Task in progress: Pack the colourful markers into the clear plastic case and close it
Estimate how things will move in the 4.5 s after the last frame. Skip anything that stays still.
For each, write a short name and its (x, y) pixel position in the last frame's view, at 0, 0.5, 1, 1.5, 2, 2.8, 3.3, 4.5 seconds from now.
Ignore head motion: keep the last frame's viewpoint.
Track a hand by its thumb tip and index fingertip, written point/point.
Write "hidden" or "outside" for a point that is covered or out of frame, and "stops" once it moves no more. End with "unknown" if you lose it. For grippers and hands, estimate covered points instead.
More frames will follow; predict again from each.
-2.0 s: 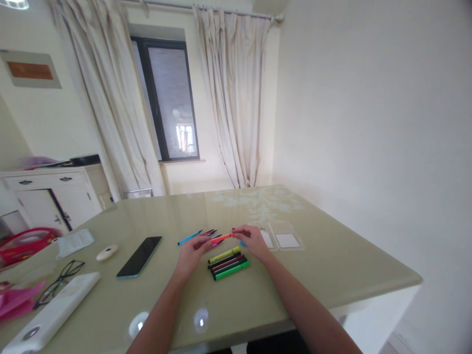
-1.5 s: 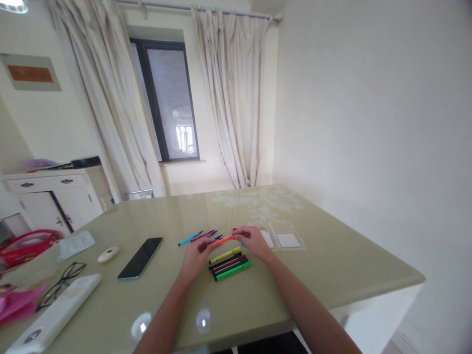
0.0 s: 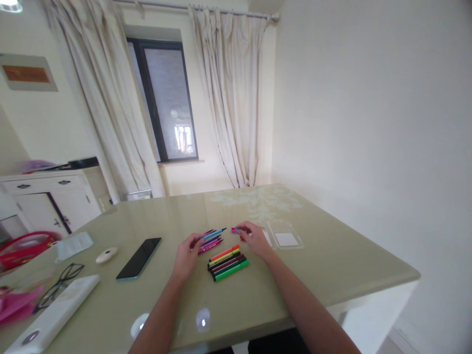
light blue marker: (212, 235) (220, 240) (221, 246) (223, 255) stops
red marker: (201, 236) (201, 236) (201, 236) (201, 236) (198, 237) (217, 238) (222, 239) (222, 250)
left hand: (203, 238)/(205, 237) (212, 243)/(214, 243) (216, 245)/(217, 245) (215, 246)/(217, 248) (189, 244)/(189, 245) (209, 240)/(210, 239) (212, 241)/(213, 241) (197, 246)/(198, 248)
right hand: (237, 230)/(235, 230) (234, 234)/(231, 234) (231, 237)/(229, 238) (243, 237)/(243, 239) (242, 239)/(241, 241) (235, 232)/(232, 233) stops

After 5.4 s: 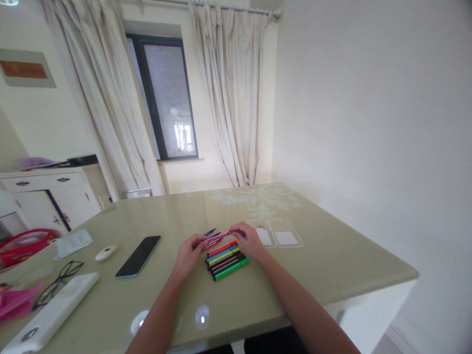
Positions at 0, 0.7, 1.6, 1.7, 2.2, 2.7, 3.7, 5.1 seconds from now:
pink marker: (215, 239) (225, 242) (225, 247) (225, 247) (219, 249) stops
magenta marker: hidden hidden (208, 239) (209, 239) (209, 240) (209, 239) (211, 238) (218, 242)
right hand: (233, 231)/(229, 232) (235, 237)/(231, 237) (232, 229)/(228, 229) (229, 234)/(224, 234) (222, 249)/(214, 252) (222, 251)/(213, 255) (230, 231)/(226, 232) (245, 226)/(244, 229)

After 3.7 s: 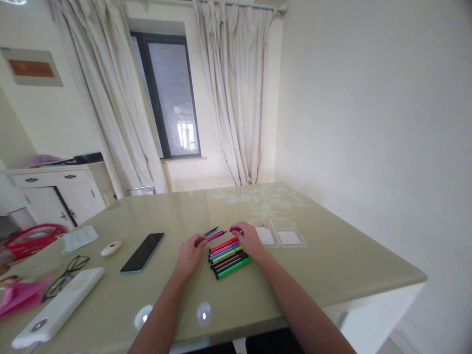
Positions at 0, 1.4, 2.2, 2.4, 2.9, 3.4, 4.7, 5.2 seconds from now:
dark blue marker: (214, 236) (214, 236) (211, 234) (215, 234) (221, 234) (224, 233) (222, 237) (222, 237)
dark grey marker: (210, 231) (210, 231) (210, 231) (210, 231) (210, 231) (210, 231) (220, 233) (221, 235)
dark blue marker cap: hidden (244, 232) (242, 226) (237, 225) hidden hidden hidden hidden
right hand: (233, 230)/(229, 230) (248, 225)/(246, 227) (244, 229)/(240, 228) (239, 227)/(234, 226) (234, 229)/(229, 229) (237, 224)/(233, 225) (233, 229)/(230, 228) (231, 231)/(227, 231)

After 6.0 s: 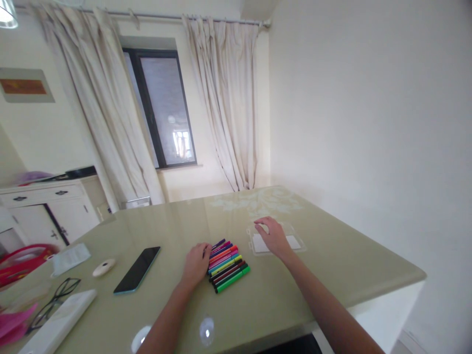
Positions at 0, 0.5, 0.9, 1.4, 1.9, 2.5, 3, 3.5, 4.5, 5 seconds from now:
bright green marker: (234, 279) (241, 274) (238, 280) hidden hidden (226, 278) (216, 283) (206, 289) (218, 283) (233, 253)
clear plastic case: (277, 240) (274, 240) (274, 241) (272, 241) (271, 243) (249, 252) (256, 254) stops
left hand: (210, 245)/(212, 250) (240, 250)/(221, 242) (236, 255)/(223, 243) (242, 254)/(227, 243) (232, 257)/(221, 244) (225, 256)/(225, 246) (214, 259)/(211, 246) (211, 247)/(210, 243) (221, 280)/(217, 284) (226, 241)/(226, 233)
right hand: (258, 224)/(255, 223) (275, 234)/(275, 228) (273, 238)/(273, 234) (274, 239)/(273, 235) (271, 241)/(270, 236) (249, 251)/(250, 245) (258, 251)/(259, 245) (254, 257)/(256, 251) (237, 234)/(235, 236) (229, 243)/(226, 242)

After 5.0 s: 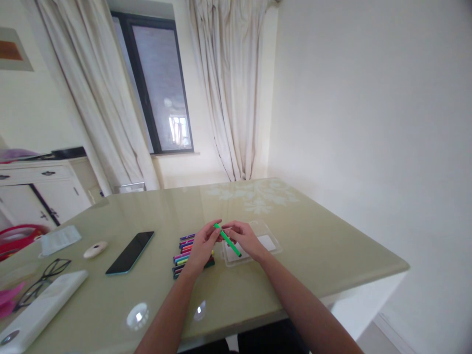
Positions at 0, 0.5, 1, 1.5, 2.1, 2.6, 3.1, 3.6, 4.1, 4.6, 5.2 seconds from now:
bright green marker: (229, 241) (228, 242) (226, 245) (227, 241) (228, 248) stops
dark green marker: (188, 271) (188, 271) (188, 271) (188, 271) (188, 271) (188, 271) (206, 272) (225, 233) (223, 236) (229, 245) (231, 249)
left hand: (222, 229)/(222, 221) (222, 232)/(219, 223) (222, 234)/(220, 224) (221, 234)/(221, 225) (225, 246)/(228, 244) (224, 248)/(227, 249) (203, 272)/(202, 271) (222, 223)/(217, 213) (222, 228)/(215, 217) (225, 241)/(229, 236) (222, 246)/(230, 244)
right hand: (225, 231)/(222, 230) (224, 236)/(222, 229) (223, 237)/(222, 229) (226, 234)/(225, 225) (226, 241)/(227, 235) (228, 245)/(227, 248) (227, 238)/(225, 240) (226, 229)/(224, 228) (223, 238)/(223, 230) (228, 243)/(228, 236) (231, 247)/(229, 250)

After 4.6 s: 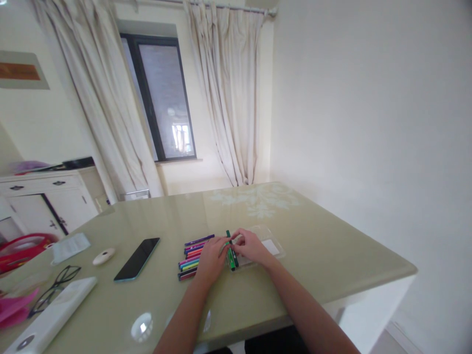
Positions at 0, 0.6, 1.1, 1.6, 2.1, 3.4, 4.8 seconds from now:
brown marker: (188, 276) (188, 276) (189, 275) (190, 274) (191, 272) (234, 251) (238, 252)
left hand: (228, 246)/(233, 241) (226, 251)/(233, 249) (209, 237)/(210, 242) (218, 243)/(216, 252) (221, 251)/(225, 251) (221, 235)/(218, 233) (230, 250)/(238, 244)
right hand: (231, 247)/(231, 240) (234, 252)/(233, 254) (235, 249)/(233, 251) (235, 247)/(233, 249) (234, 247)/(233, 249) (226, 249)/(227, 244) (236, 246)/(236, 248)

